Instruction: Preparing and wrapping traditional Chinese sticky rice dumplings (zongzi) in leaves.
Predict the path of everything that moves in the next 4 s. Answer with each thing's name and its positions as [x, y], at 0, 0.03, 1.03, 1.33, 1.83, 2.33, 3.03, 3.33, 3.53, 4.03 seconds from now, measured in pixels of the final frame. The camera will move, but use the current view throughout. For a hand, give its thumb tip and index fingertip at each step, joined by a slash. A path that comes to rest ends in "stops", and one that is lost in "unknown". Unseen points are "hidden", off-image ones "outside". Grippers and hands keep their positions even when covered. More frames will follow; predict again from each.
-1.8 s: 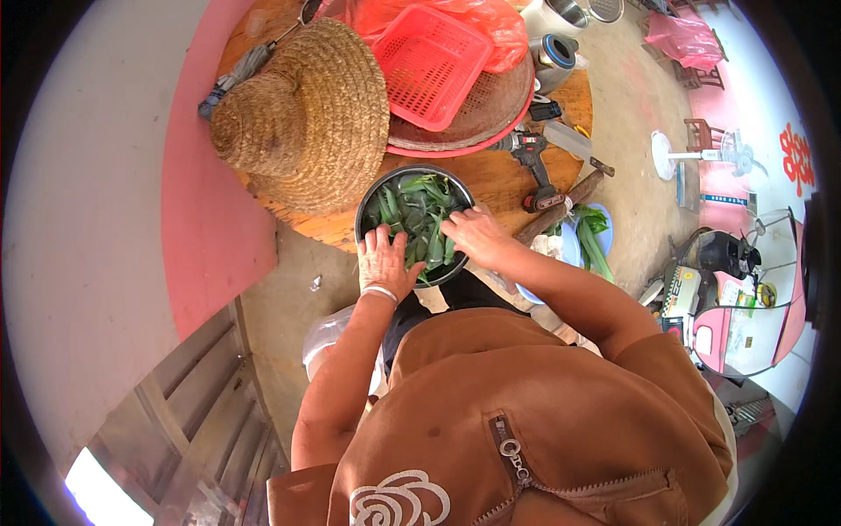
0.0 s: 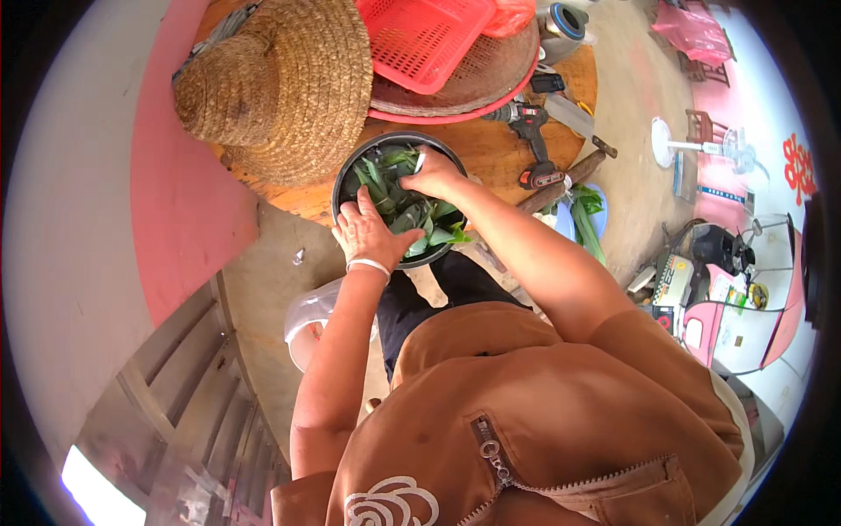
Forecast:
left hand: [415, 237]/[357, 187] [411, 241]/[356, 190] [385, 250]/[390, 218] [386, 245]/[376, 192] [387, 244]/[361, 193] [356, 222]/[361, 213] [402, 239]/[384, 196] [402, 230]/[383, 191] [404, 201]/[386, 173] [399, 171]/[392, 161]
right hand: [398, 186]/[407, 155] [398, 187]/[406, 155] [439, 202]/[436, 200] [446, 214]/[443, 208] [439, 215]/[441, 212] [431, 208]/[429, 203] [442, 182]/[436, 172] [443, 173]/[438, 162] [432, 182]/[426, 165] [448, 169]/[438, 157]

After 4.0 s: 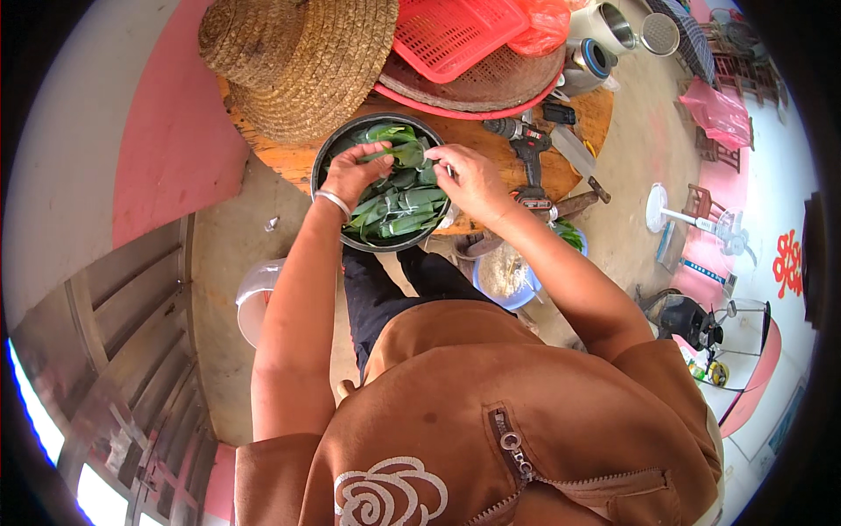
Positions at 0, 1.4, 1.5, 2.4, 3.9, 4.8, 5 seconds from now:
left hand: [392, 157]/[388, 146] [358, 225]/[358, 197] [353, 233]/[348, 212] [377, 234]/[359, 211] [356, 206]/[355, 189] [347, 225]/[335, 189] [358, 218]/[345, 182]
right hand: [440, 167]/[433, 151] [419, 205]/[413, 186] [424, 215]/[421, 192] [426, 197]/[417, 183] [368, 171]/[351, 149] [409, 190]/[398, 153] [403, 205]/[395, 169]

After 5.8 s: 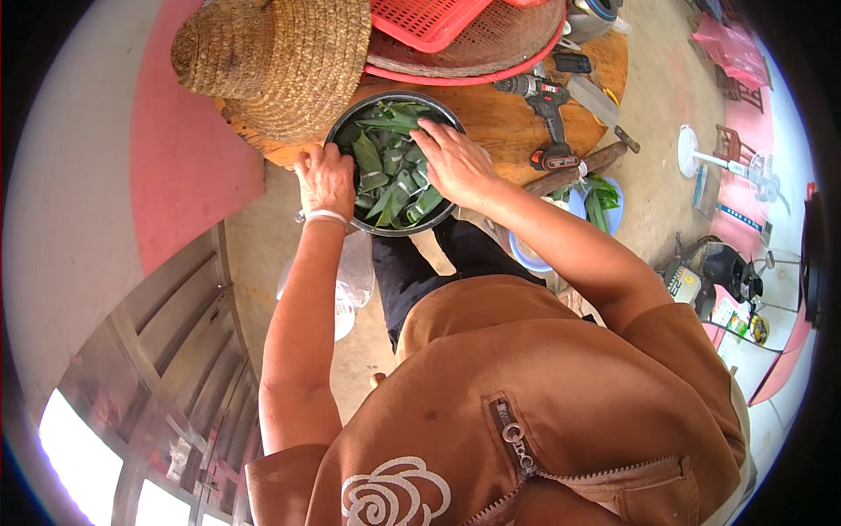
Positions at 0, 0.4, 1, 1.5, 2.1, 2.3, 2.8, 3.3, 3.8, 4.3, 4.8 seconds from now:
left hand: [345, 170]/[346, 169] [350, 176]/[348, 165] [391, 213]/[383, 177] [402, 212]/[385, 184] [403, 211]/[362, 171] [376, 206]/[352, 169] [375, 204]/[355, 186] [362, 185]/[360, 161] [381, 185]/[356, 152] [429, 197]/[405, 146] [426, 204]/[432, 161]
right hand: [431, 165]/[417, 132] [421, 157]/[399, 125] [430, 200]/[407, 161] [433, 176]/[429, 161] [443, 181]/[425, 137] [442, 168]/[419, 132] [420, 137]/[402, 116] [424, 153]/[408, 133] [430, 147]/[409, 124] [515, 211]/[507, 202] [531, 231]/[530, 229]

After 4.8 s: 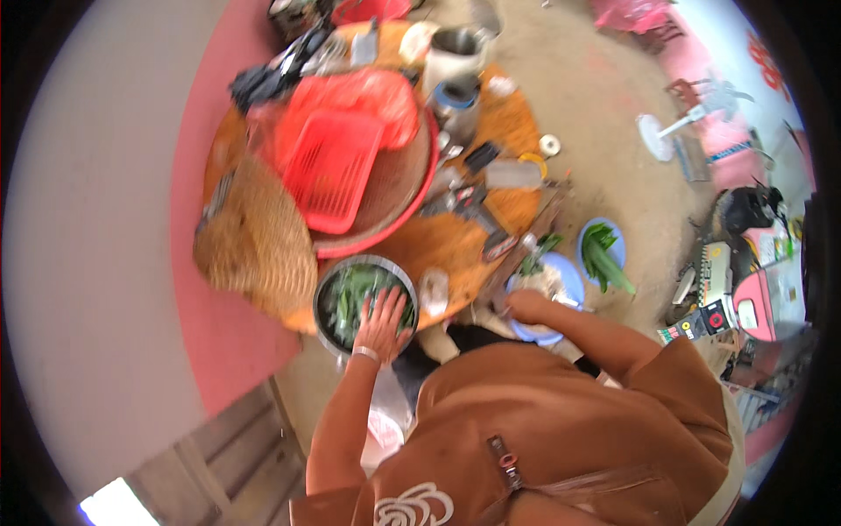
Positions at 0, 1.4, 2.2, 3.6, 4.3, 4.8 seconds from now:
left hand: [407, 331]/[398, 298] [373, 354]/[373, 349] [395, 369]/[378, 350] [339, 329]/[326, 322] [380, 337]/[373, 326] [353, 328]/[341, 311]
right hand: [510, 315]/[511, 313] [513, 322]/[516, 321] [514, 315]/[516, 315] [415, 282]/[414, 273] [395, 318]/[396, 314] [379, 319]/[385, 303]

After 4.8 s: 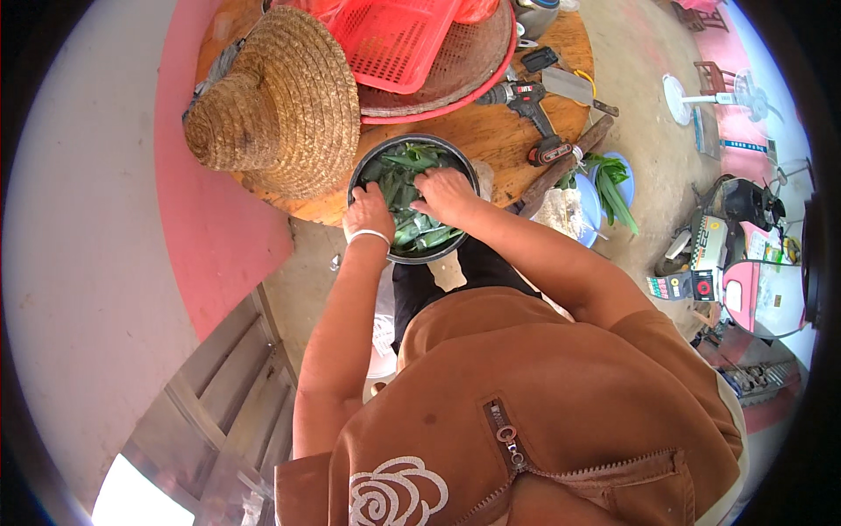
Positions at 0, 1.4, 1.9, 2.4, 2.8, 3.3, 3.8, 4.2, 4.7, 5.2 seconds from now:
left hand: [384, 216]/[370, 195] [387, 232]/[391, 213] [392, 213]/[388, 196] [380, 231]/[381, 219] [403, 236]/[397, 227] [396, 235]/[394, 225] [410, 233]/[408, 216] [424, 239]/[411, 213] [432, 248]/[412, 220] [440, 232]/[400, 187]
right hand: [416, 207]/[425, 189] [436, 184]/[431, 171] [430, 175]/[416, 163] [443, 183]/[442, 177] [451, 204]/[447, 195] [442, 208]/[439, 198] [451, 222]/[453, 214] [442, 210]/[439, 197] [449, 202]/[446, 195] [434, 208]/[422, 167]

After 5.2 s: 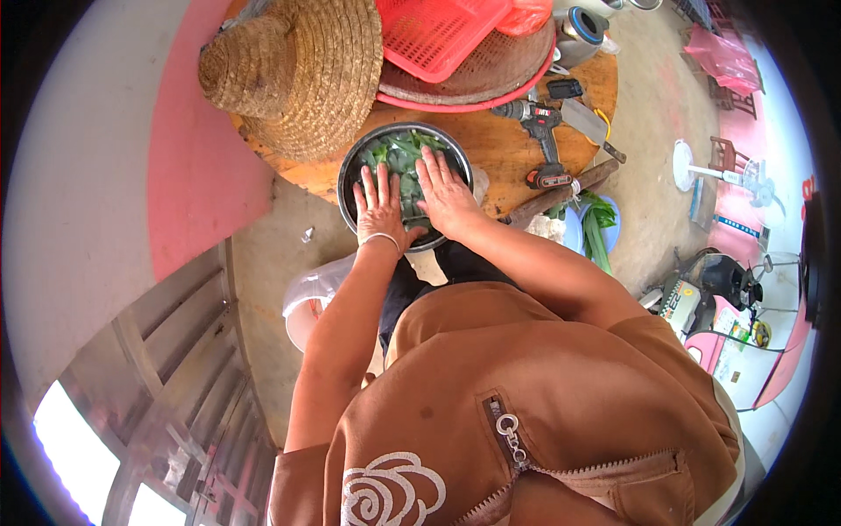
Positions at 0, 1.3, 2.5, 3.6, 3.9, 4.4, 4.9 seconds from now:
left hand: [423, 231]/[395, 178] [401, 212]/[389, 165] [377, 327]/[371, 321] [363, 321]/[360, 315] [356, 312]/[354, 309] [391, 238]/[383, 238] [396, 231]/[384, 187]
right hand: [422, 206]/[421, 163] [425, 196]/[411, 165] [394, 223]/[385, 208] [375, 236]/[352, 215] [412, 257]/[395, 239] [440, 247]/[433, 233] [428, 248]/[431, 241]

